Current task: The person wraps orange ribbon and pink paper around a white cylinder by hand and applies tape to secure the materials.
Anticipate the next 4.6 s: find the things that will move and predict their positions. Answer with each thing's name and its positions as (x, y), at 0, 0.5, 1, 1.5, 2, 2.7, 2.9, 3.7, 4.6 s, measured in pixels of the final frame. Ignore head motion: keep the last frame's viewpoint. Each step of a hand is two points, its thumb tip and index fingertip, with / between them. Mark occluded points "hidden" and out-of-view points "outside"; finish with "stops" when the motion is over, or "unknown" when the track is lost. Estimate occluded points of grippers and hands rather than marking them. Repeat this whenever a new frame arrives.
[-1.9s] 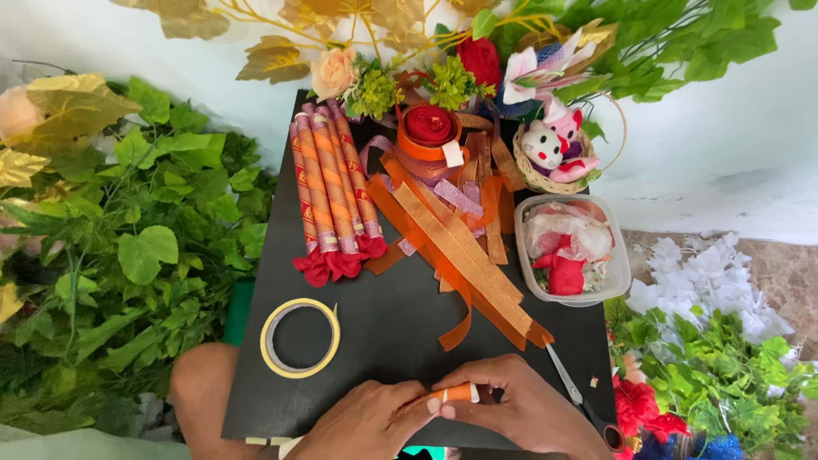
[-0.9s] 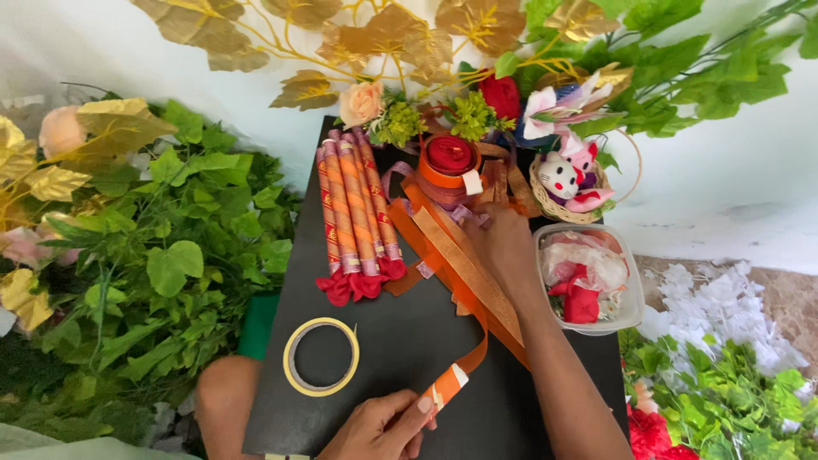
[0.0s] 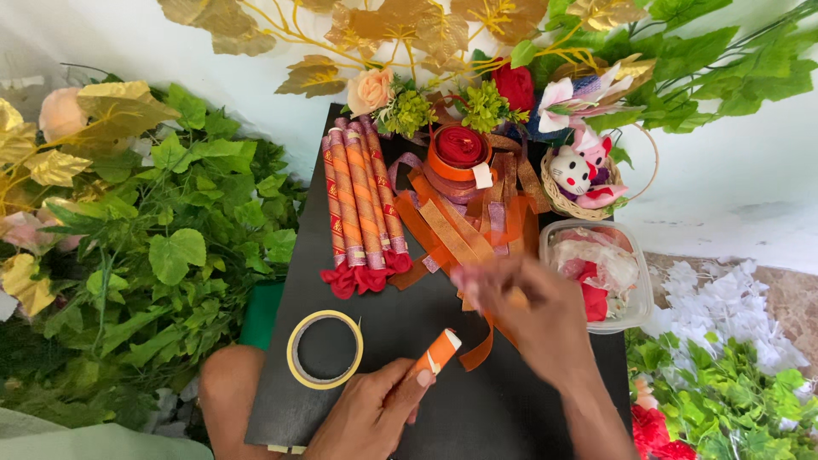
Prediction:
orange ribbon-wrapped white cylinder: (424, 368) (445, 381) (456, 394) (453, 395) (454, 403) (416, 388) (390, 386) (355, 407) (442, 445)
short pink glittery strip: (468, 285) (469, 398) (468, 405) (470, 405) (472, 415) (434, 399) (405, 393) (366, 414) (470, 459)
small cream tape piece: hidden hidden hidden hidden hidden hidden hidden (350, 458) (470, 443)
left hand: (427, 372)/(420, 405) (451, 381)/(433, 427) (463, 391)/(438, 444) (464, 395)/(442, 433) (467, 401)/(440, 437) (425, 389)/(403, 427) (396, 386)/(357, 427) (362, 404)/(329, 445) (462, 449)/outside
right hand: (473, 284)/(482, 301) (467, 386)/(467, 382) (468, 396)/(475, 395) (465, 398)/(475, 397) (467, 401)/(485, 407) (462, 438)/(467, 446) outside (358, 454)/outside (477, 456)/(486, 458)

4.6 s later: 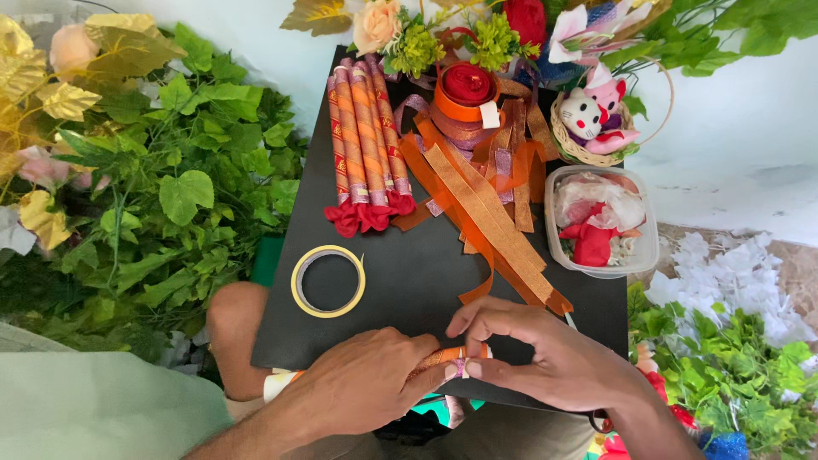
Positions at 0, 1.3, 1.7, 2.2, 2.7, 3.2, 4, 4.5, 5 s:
orange ribbon-wrapped white cylinder: (435, 359) (434, 360) (434, 354) (437, 355) (439, 352) (439, 357) (470, 357) (443, 344) (435, 341)
short pink glittery strip: (460, 368) (456, 368) (458, 363) (457, 364) (457, 362) (462, 364) (474, 374) (461, 338) (457, 328)
left hand: (454, 365)/(411, 384) (452, 365)/(412, 385) (452, 360)/(411, 383) (453, 362)/(413, 383) (454, 357)/(419, 381) (461, 356)/(426, 386) (475, 354)/(442, 391) (447, 317)/(445, 361) (443, 308)/(449, 356)
right hand: (467, 365)/(476, 369) (457, 362)/(452, 339) (463, 348)/(448, 338) (459, 367)/(447, 360) (461, 362)/(443, 330) (467, 356)/(449, 346) (479, 365)/(460, 350) (463, 349)/(455, 345) (463, 333)/(459, 345)

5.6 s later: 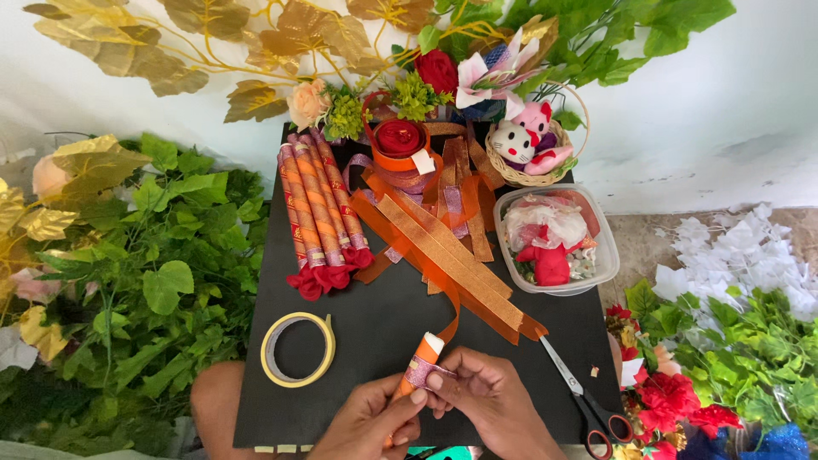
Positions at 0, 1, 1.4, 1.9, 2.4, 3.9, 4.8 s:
orange ribbon-wrapped white cylinder: (408, 385) (410, 400) (413, 399) (422, 402) (435, 399) (430, 375) (413, 384)
short pink glittery strip: (422, 373) (426, 377) (430, 375) (436, 381) (445, 375) (433, 369) (428, 361)
left hand: (426, 391)/(435, 402) (417, 382)/(432, 410) (418, 379)/(430, 411) (415, 380)/(442, 424) (433, 376)/(433, 371) (428, 377)/(429, 374) (411, 364)/(426, 371)
right hand: (429, 377)/(427, 389) (432, 383)/(430, 394) (435, 381)/(431, 390) (442, 381)/(423, 356) (451, 377)/(444, 372) (432, 369)/(434, 374) (438, 365)/(443, 377)

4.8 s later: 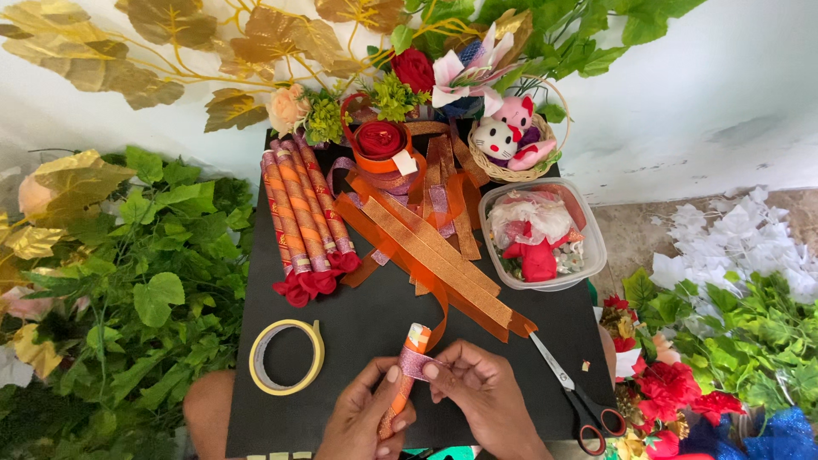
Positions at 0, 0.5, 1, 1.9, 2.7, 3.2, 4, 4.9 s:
orange ribbon-wrapped white cylinder: (401, 387) (408, 391) (414, 395) (418, 375) (405, 385) (404, 387) (405, 387) (376, 429)
short pink glittery strip: (415, 364) (420, 367) (423, 372) (422, 367) (413, 363) (410, 366) (412, 368) (379, 398)
left hand: (399, 368)/(415, 373) (401, 372)/(416, 392) (404, 378)/(433, 391) (417, 371)/(436, 384) (397, 360)/(424, 384) (394, 363)/(419, 400) (398, 361)/(415, 409) (376, 406)/(397, 430)
right hand: (424, 368)/(431, 379) (428, 367)/(437, 378) (429, 369)/(412, 358) (424, 369)/(416, 370) (420, 363)/(422, 381) (417, 367)/(421, 384) (416, 368)/(422, 383) (376, 405)/(369, 401)

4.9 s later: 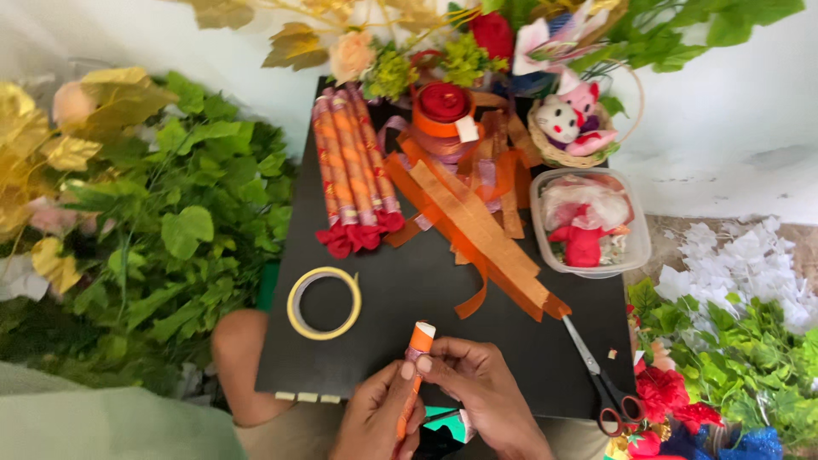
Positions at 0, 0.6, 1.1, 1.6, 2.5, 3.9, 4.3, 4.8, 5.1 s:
orange ribbon-wrapped white cylinder: (410, 387) (344, 440) (297, 450) (318, 416) (425, 322) (429, 320) (429, 320) (428, 332) (421, 346)
short pink glittery strip: (415, 358) (346, 428) (299, 432) (319, 400) (427, 314) (431, 312) (431, 311) (430, 314) (427, 319)
small cream tape piece: (331, 399) (331, 399) (317, 411) (355, 400) (433, 313) hidden hidden hidden hidden
left hand: (411, 365)/(427, 392) (342, 440)/outside (291, 435)/(315, 455) (316, 406)/(339, 416) (430, 318)/(443, 336) (434, 319)/(443, 342) (431, 318)/(439, 350) (427, 317)/(435, 352) (422, 318)/(440, 346)
right hand: (416, 363)/(407, 359) (344, 432)/(345, 437) (340, 405)/(340, 417) (377, 396)/(375, 401) (437, 312)/(434, 319) (442, 308)/(439, 326) (439, 309)/(436, 326) (437, 313)/(435, 326) (433, 321)/(425, 313)

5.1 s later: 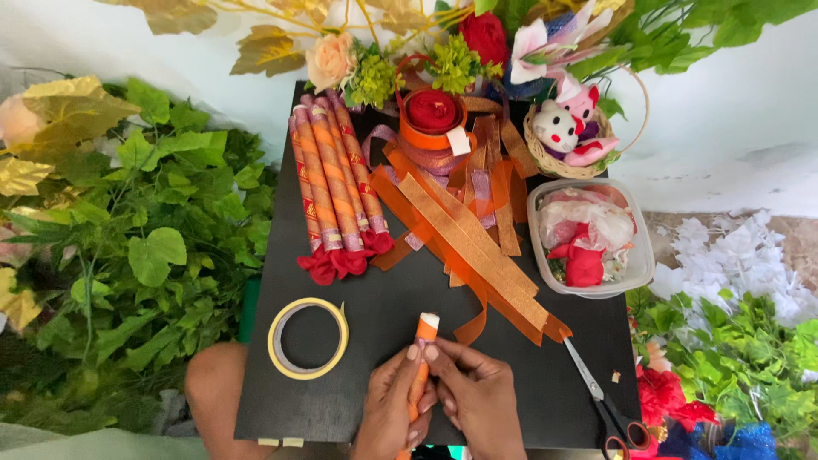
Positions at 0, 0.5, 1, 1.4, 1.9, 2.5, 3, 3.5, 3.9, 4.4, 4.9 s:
orange ribbon-wrapped white cylinder: (418, 377) (410, 375) (411, 374) (414, 374) (418, 381) (417, 383) (396, 418) (324, 439) (413, 373) (424, 365) (426, 367)
short pink glittery strip: (423, 346) (418, 346) (418, 345) (421, 344) (424, 344) (423, 346) (403, 385) (326, 420) (416, 353) (428, 350) (429, 353)
small cream tape piece: hidden (419, 346) (419, 345) (422, 344) hidden hidden (404, 387) (326, 420) (416, 351) (428, 350) (429, 353)
left hand: (418, 346)/(438, 375) (408, 340)/(424, 379) (409, 340)/(431, 371) (411, 337)/(432, 375) (415, 340)/(433, 378) (413, 344)/(433, 379) (384, 384)/(416, 413) (306, 422)/(350, 434) (397, 348)/(436, 369) (413, 346)/(447, 365) (413, 346)/(447, 367)
right hand: (430, 349)/(421, 339) (430, 341)/(415, 348) (432, 341)/(425, 372) (425, 341)/(414, 347) (424, 341)/(417, 349) (416, 351)/(414, 358) (445, 390)/(427, 384) (436, 397)/(435, 393) (502, 185)/(497, 203) (481, 177)/(487, 182) (488, 172)/(482, 169)

